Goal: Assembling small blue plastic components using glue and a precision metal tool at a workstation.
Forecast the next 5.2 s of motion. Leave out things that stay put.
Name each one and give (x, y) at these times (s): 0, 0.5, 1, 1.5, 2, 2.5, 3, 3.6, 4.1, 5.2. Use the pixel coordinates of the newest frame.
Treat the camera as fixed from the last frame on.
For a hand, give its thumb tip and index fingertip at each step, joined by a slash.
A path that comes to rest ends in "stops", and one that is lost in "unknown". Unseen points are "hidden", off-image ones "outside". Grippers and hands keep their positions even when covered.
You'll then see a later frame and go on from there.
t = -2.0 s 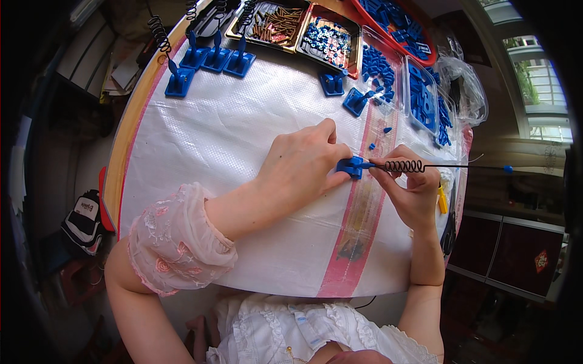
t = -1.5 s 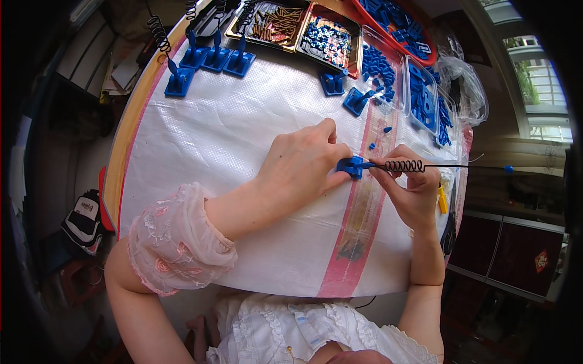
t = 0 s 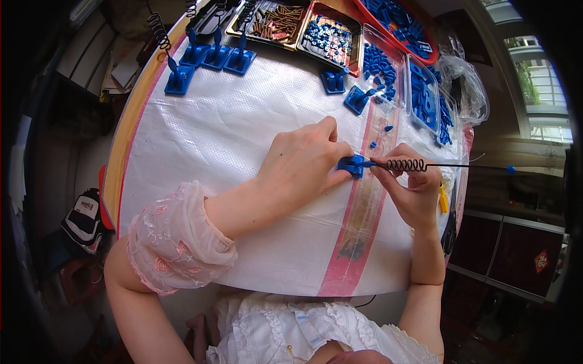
black coiled antenna with blue plastic base: (403, 165) (402, 165) (402, 165) (403, 165) (402, 164) (401, 164) (400, 162) (399, 162) (398, 161) (428, 158)
right hand: (374, 170)/(375, 161) (374, 171)/(375, 161) (374, 171)/(375, 162) (374, 171)/(375, 160) (374, 171)/(373, 159) (374, 171)/(373, 158) (374, 169)/(373, 158) (373, 169)/(373, 160) (373, 168)/(373, 159) (392, 171)/(392, 156)

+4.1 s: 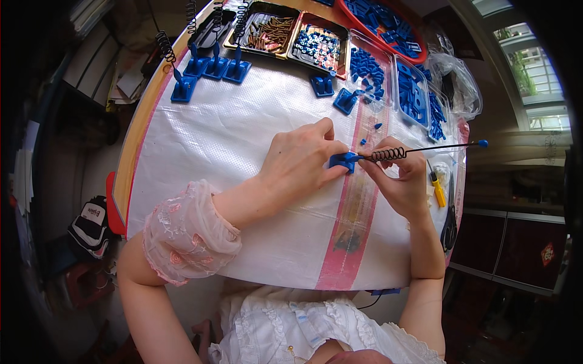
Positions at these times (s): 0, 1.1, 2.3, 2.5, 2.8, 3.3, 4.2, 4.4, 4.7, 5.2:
black coiled antenna with blue plastic base: (386, 155) (414, 149) (413, 151) (413, 153) (411, 154) (408, 156) (402, 163) (403, 164) (401, 182) (397, 205)
left hand: (344, 169)/(343, 154) (352, 173)/(351, 156) (355, 173)/(355, 155) (358, 170)/(362, 156) (359, 165)/(364, 156) (358, 166)/(355, 163) (352, 168)/(353, 165) (351, 169)/(353, 164) (352, 180)/(355, 170) (352, 194)/(358, 185)
right hand: (363, 163)/(362, 153) (380, 163)/(379, 150) (379, 163)/(378, 152) (378, 164)/(378, 154) (375, 164)/(376, 155) (372, 166)/(373, 157) (366, 169)/(366, 162) (366, 169)/(366, 162) (367, 182)/(368, 175) (366, 201)/(368, 194)

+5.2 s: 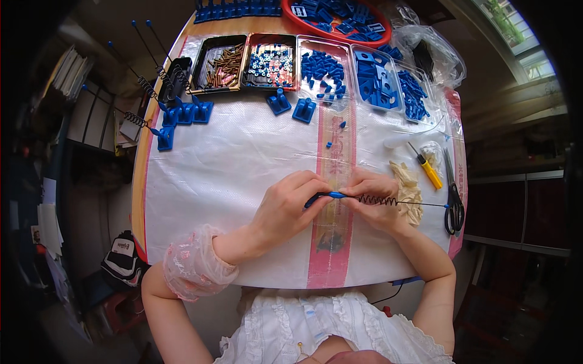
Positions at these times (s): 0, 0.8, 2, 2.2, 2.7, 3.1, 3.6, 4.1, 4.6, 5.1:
black coiled antenna with blue plastic base: (373, 199) (373, 197) (372, 199) (371, 199) (371, 194) (372, 191) stops
left hand: (325, 198)/(327, 188) (323, 197)/(327, 188) (323, 202)/(328, 192) (323, 201)/(328, 192) (323, 199)/(326, 192) (326, 198)/(326, 192) (331, 200)/(331, 201) stops

